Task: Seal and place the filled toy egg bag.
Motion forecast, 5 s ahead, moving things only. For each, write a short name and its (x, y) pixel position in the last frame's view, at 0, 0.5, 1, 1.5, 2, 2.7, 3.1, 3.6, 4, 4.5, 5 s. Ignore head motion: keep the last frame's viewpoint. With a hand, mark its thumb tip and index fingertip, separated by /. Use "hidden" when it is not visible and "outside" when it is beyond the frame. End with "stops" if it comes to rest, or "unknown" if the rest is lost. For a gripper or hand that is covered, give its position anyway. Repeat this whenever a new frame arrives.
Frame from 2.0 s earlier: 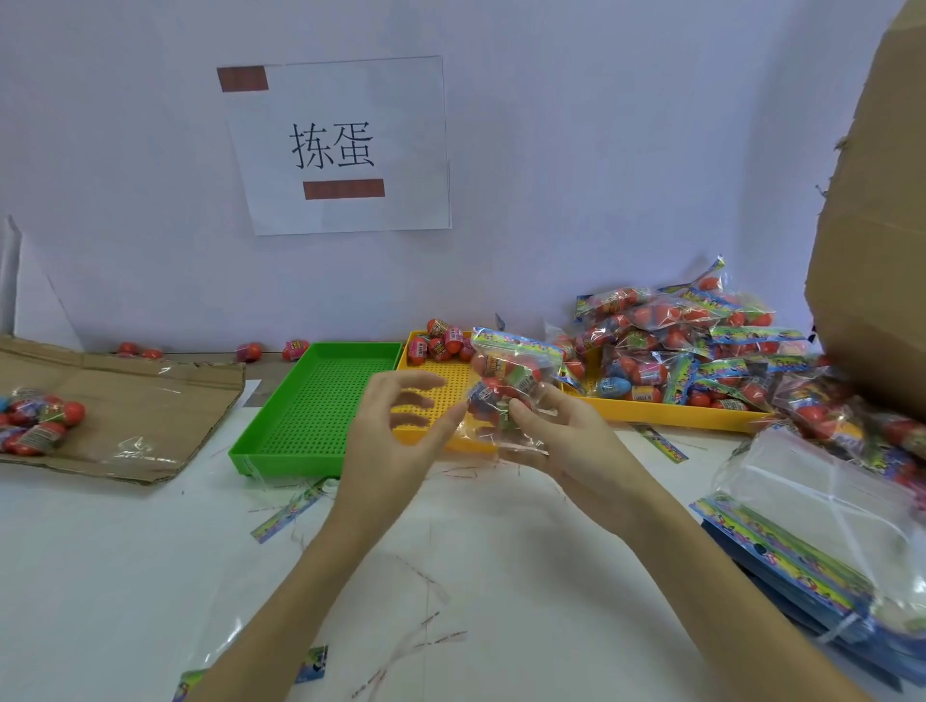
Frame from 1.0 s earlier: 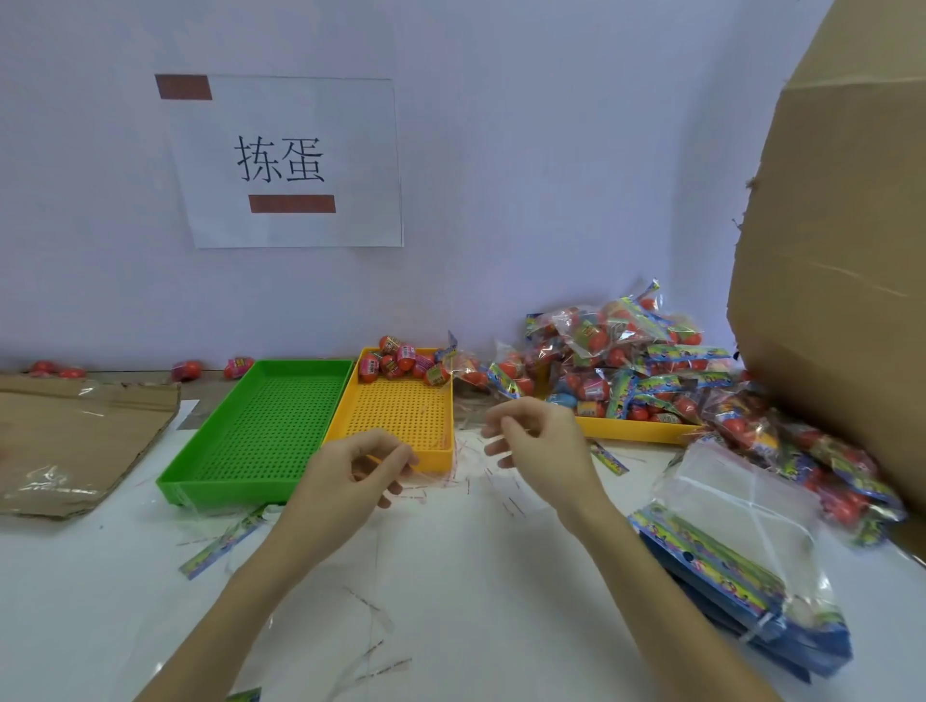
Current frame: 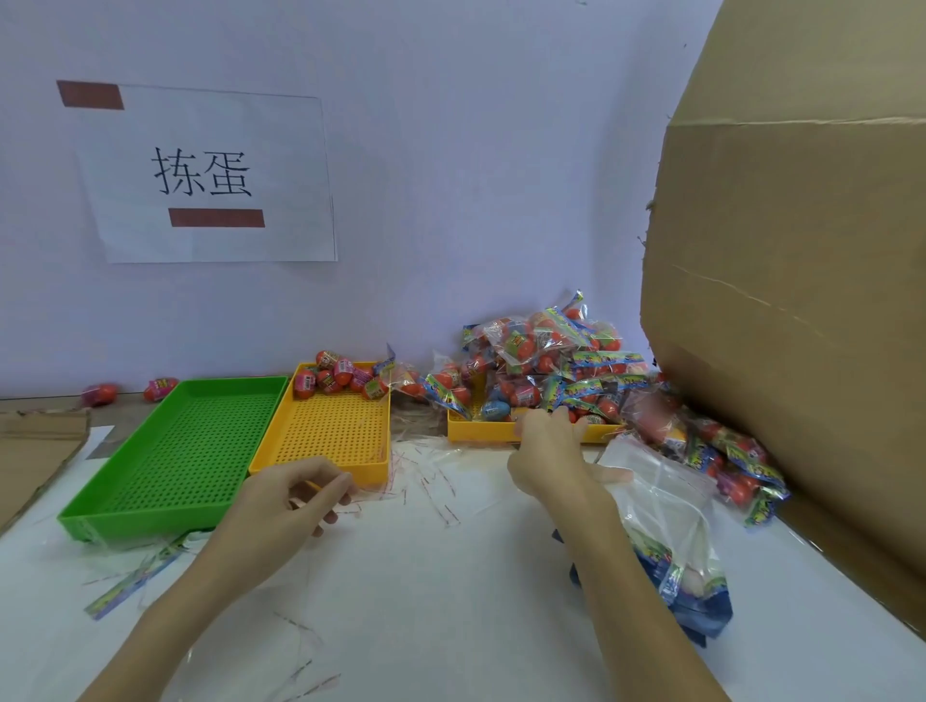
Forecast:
stack of empty clear bags: (660, 518) (645, 501) (637, 492) (604, 497) (518, 518) (464, 547) (435, 526) (408, 522) (384, 504) (379, 495) (400, 459)
left hand: (343, 482)/(349, 500) (351, 486)/(358, 504) (347, 485)/(353, 505) (402, 508)/(416, 504) (406, 461)/(448, 494) (398, 527)/(424, 503) (387, 485)/(378, 482) (390, 497)/(394, 495) (361, 482)/(368, 478) (357, 473)/(364, 466) (350, 461)/(348, 433)
right hand: (531, 463)/(519, 434) (562, 539)/(584, 506) (580, 492)/(583, 489) (545, 461)/(550, 479) (430, 518)/(428, 489) (484, 484)/(514, 471) (460, 453)/(473, 424) (446, 419)/(446, 411) (534, 491)/(514, 495) (485, 465)/(489, 455) (414, 440)/(419, 423)

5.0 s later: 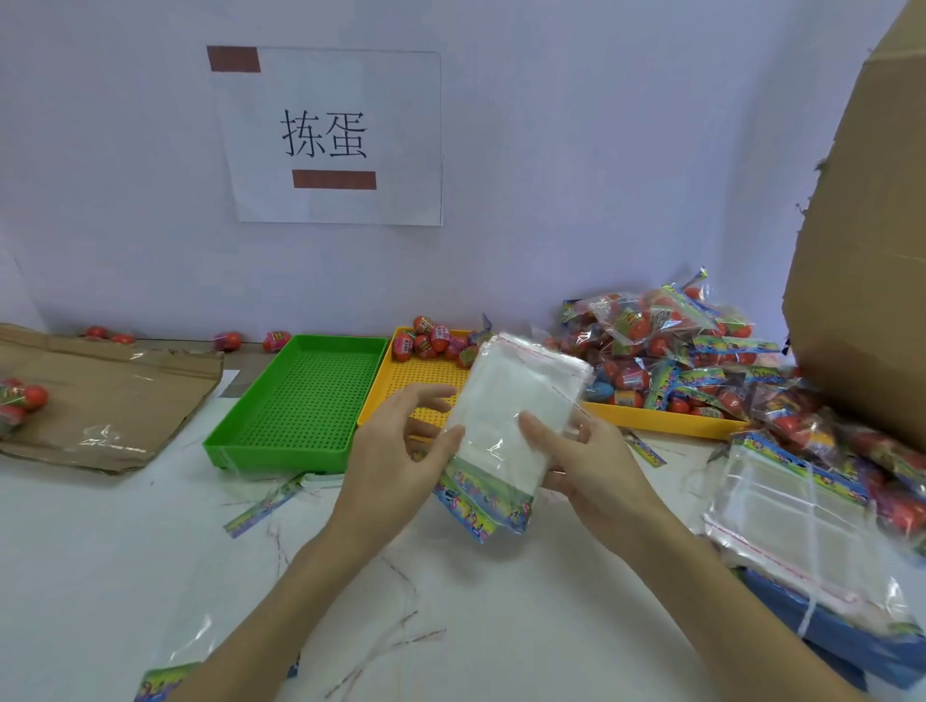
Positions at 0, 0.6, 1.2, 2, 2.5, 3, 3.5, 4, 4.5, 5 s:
stack of empty clear bags: (508, 430) (528, 431) (597, 386) (498, 464) (457, 552) (465, 562) stops
clear bag with colorful header: hidden hidden hidden hidden hidden (551, 562) (600, 574) (609, 571) (615, 544) (556, 465)
left hand: (458, 426)/(456, 398) (470, 464)/(464, 459) (481, 500)/(475, 502) (458, 422)/(460, 425) (470, 491)/(463, 495) (483, 456)/(478, 461) (509, 468)/(507, 475) (579, 620)/(600, 564) (577, 561)/(580, 559) (504, 456)/(510, 459)
right hand: (523, 412)/(524, 396) (536, 419)/(536, 399) (603, 386)/(592, 385) (510, 441)/(508, 418) (513, 462)/(525, 439) (491, 478)/(487, 455) (516, 463)/(512, 466) (660, 426)/(659, 421) (601, 435)/(572, 437) (564, 485)/(561, 488)

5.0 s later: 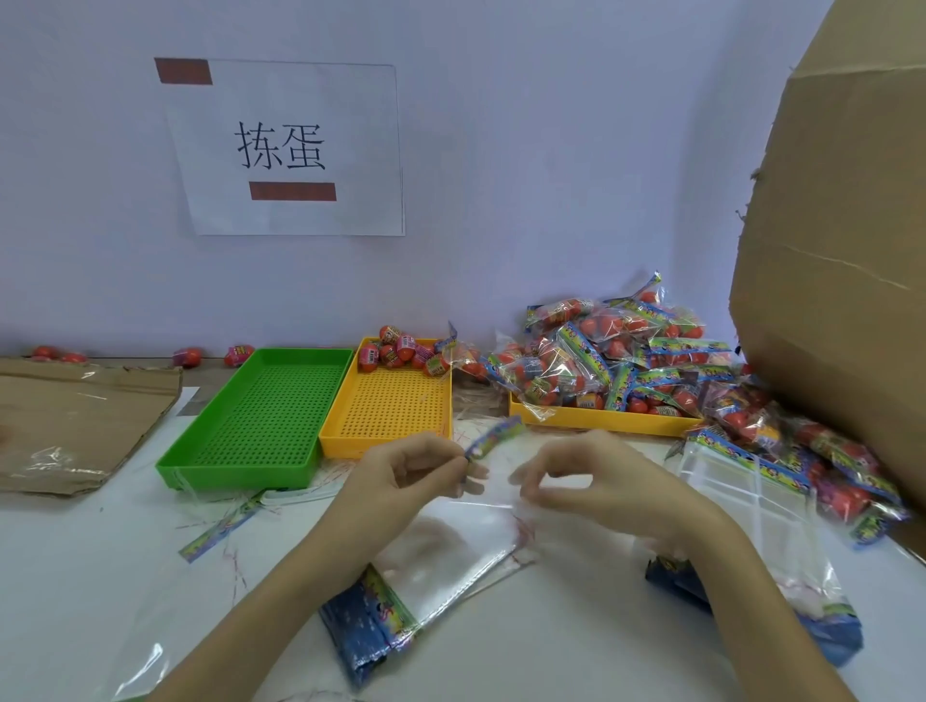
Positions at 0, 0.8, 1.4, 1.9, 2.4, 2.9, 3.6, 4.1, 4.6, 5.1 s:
clear bag with colorful header: (514, 470) (450, 447) (437, 536) (427, 491) (447, 478) (460, 460) (441, 457) (420, 503) (416, 516) (406, 506)
left hand: (462, 464)/(469, 467) (427, 435)/(419, 435) (457, 483)/(451, 466) (435, 446)/(437, 456) (433, 497)/(416, 476) (447, 443)/(440, 381) (454, 461)/(422, 453) (432, 432)/(435, 461) (451, 449)/(444, 457) (414, 419)/(420, 416)
right hand: (522, 489)/(520, 493) (514, 446)/(500, 443) (492, 451)/(471, 435) (490, 430)/(476, 438) (464, 443)/(441, 448) (495, 430)/(481, 414) (484, 433)/(484, 418) (486, 423)/(507, 394) (454, 466)/(452, 455) (428, 510)/(416, 519)

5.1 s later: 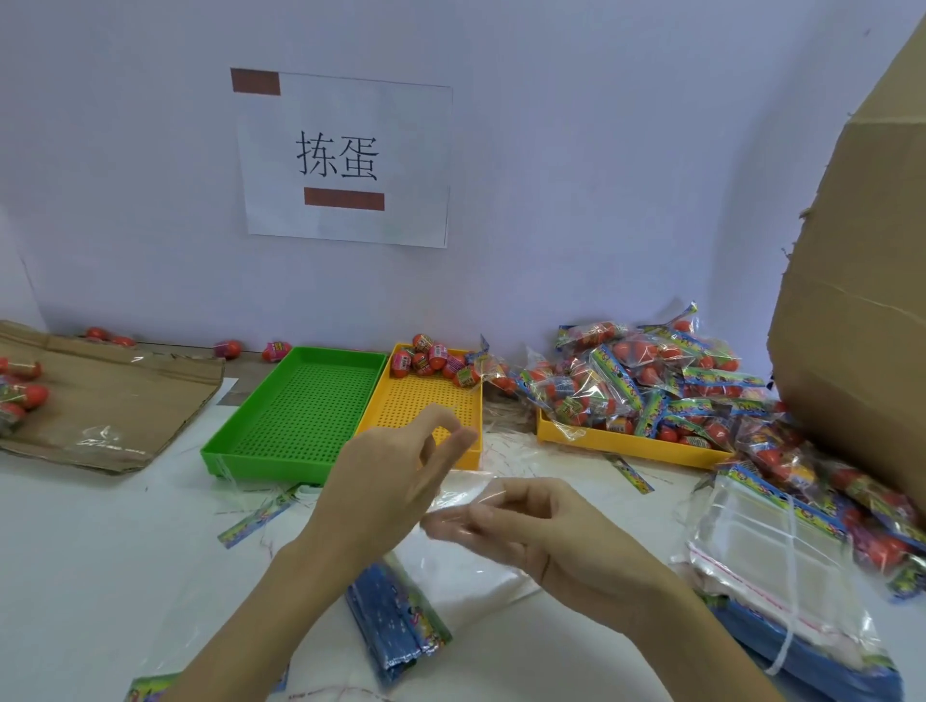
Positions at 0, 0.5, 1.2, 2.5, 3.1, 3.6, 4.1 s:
clear bag with colorful header: (449, 514) (436, 487) (392, 421) (408, 445) (412, 459) (399, 430) (398, 425)
red toy egg with green wrapper: hidden hidden hidden (418, 387) (387, 438) hidden hidden
left hand: (467, 430)/(462, 427) (487, 483)/(473, 410) (409, 418)/(388, 406) (440, 428)/(414, 391) (422, 439)/(427, 421) (415, 408)/(388, 394) (419, 415)/(397, 395)
right hand: (470, 519)/(458, 527) (449, 447)/(437, 446) (464, 375)/(455, 371) (423, 402)/(415, 363) (404, 419)/(389, 427) (453, 377)/(440, 357) (445, 385)/(438, 357)

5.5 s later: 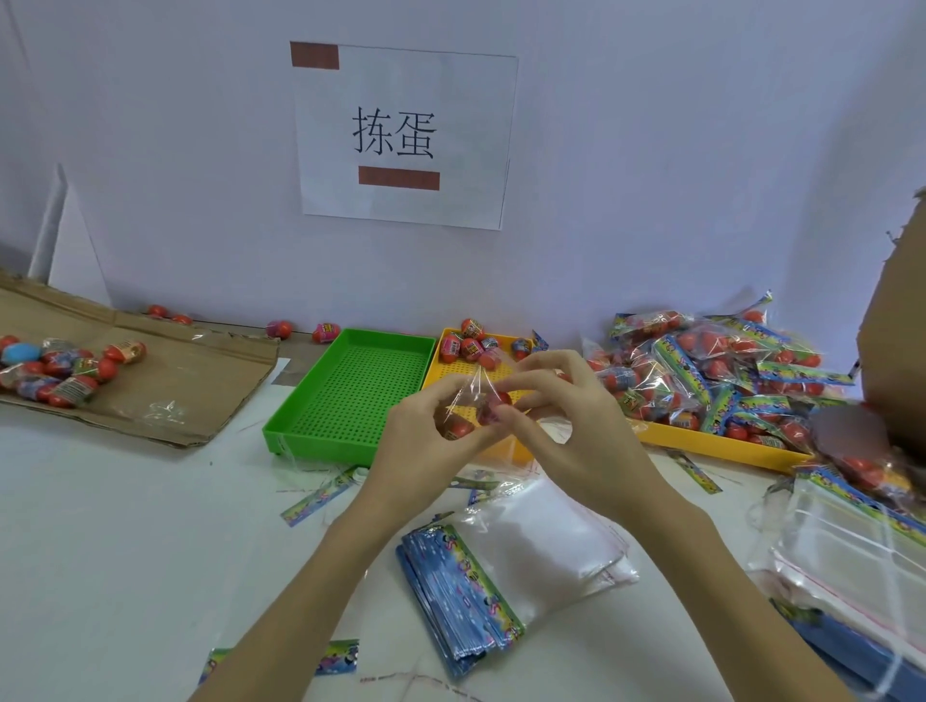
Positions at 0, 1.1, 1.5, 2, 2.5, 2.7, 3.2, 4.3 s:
clear bag with colorful header: (475, 431) (462, 436) (450, 429) (454, 432) (464, 431) (469, 429) (471, 434) (449, 445)
red toy egg with green wrapper: (456, 426) (437, 458) (430, 453) (430, 457) (442, 458) (451, 460) hidden (428, 470)
red toy egg with pink wrapper: (492, 410) (465, 448) (457, 441) (458, 446) (471, 447) (478, 449) (490, 446) (463, 465)
red toy egg with pink wrapper: hidden hidden hidden hidden (518, 377) (523, 354) (481, 390) (436, 438)
left hand: (512, 416)/(499, 394) (479, 403)/(457, 389) (450, 393)/(446, 393) (459, 397)/(453, 400) (480, 410)/(467, 394) (487, 419)/(478, 395) (498, 411)/(490, 381) (448, 370)/(451, 394)
right hand: (500, 407)/(493, 388) (536, 379)/(517, 366) (474, 368)/(461, 314) (474, 371)/(464, 342) (532, 364)/(518, 364) (532, 356)/(534, 329) (490, 393)/(476, 369) (499, 399)/(491, 397)

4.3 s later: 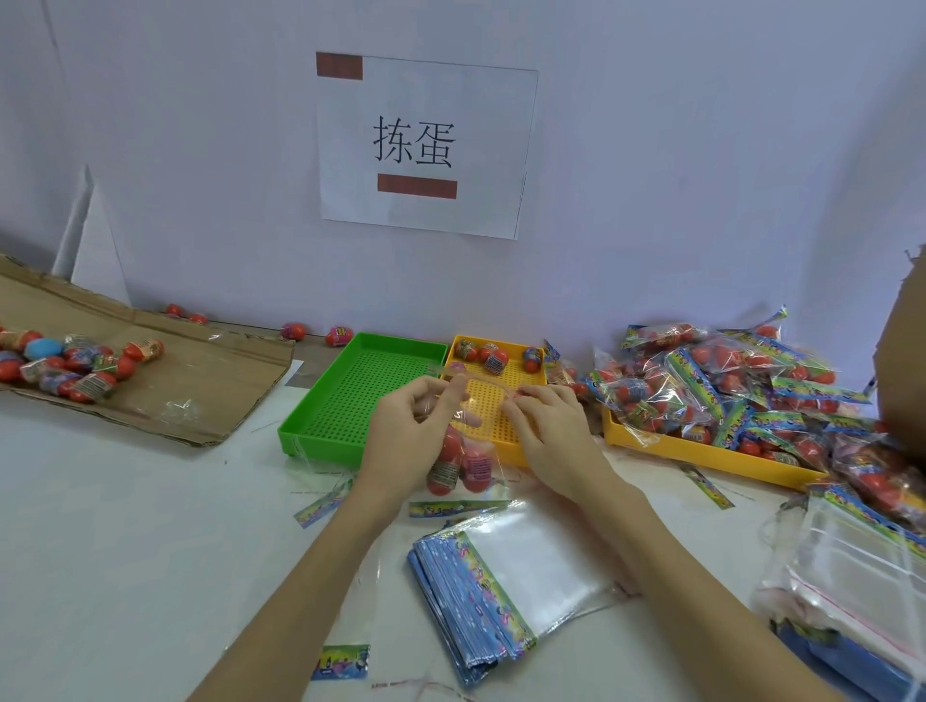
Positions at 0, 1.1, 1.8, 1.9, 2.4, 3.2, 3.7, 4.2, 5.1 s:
clear bag with colorful header: (463, 452) (484, 452) (485, 450) (479, 449) (472, 454) (483, 456) (448, 422) (482, 436) (526, 469)
red toy egg with green wrapper: (441, 476) (469, 474) (471, 470) (464, 472) (449, 478) hidden hidden (469, 464) (509, 493)
red toy egg with pink wrapper: (476, 472) (501, 467) (503, 465) (496, 468) (477, 476) (498, 480) (463, 441) (500, 454) (544, 490)
red toy egg with pink wrapper: (450, 444) (474, 443) (475, 438) (470, 440) (459, 441) hidden hidden (458, 428) (500, 451)
red toy egg: hidden (492, 390) (490, 407) (493, 411) (484, 434) (505, 440) (461, 397) (488, 411) (539, 442)
left hand: (464, 377)/(465, 401) (465, 382)/(498, 387) (462, 382)/(493, 377) (462, 384)/(495, 381) (462, 383)/(486, 375) (520, 449)/(508, 406) (461, 399)/(447, 375) (452, 384)/(457, 393) (496, 408)/(502, 408)
right hand: (512, 407)/(502, 405) (493, 407)/(484, 367) (496, 426)/(478, 383) (495, 422)/(481, 388) (488, 426)/(481, 408) (506, 431)/(499, 425) (519, 372)/(504, 365) (499, 390)/(493, 399) (549, 403)/(543, 428)

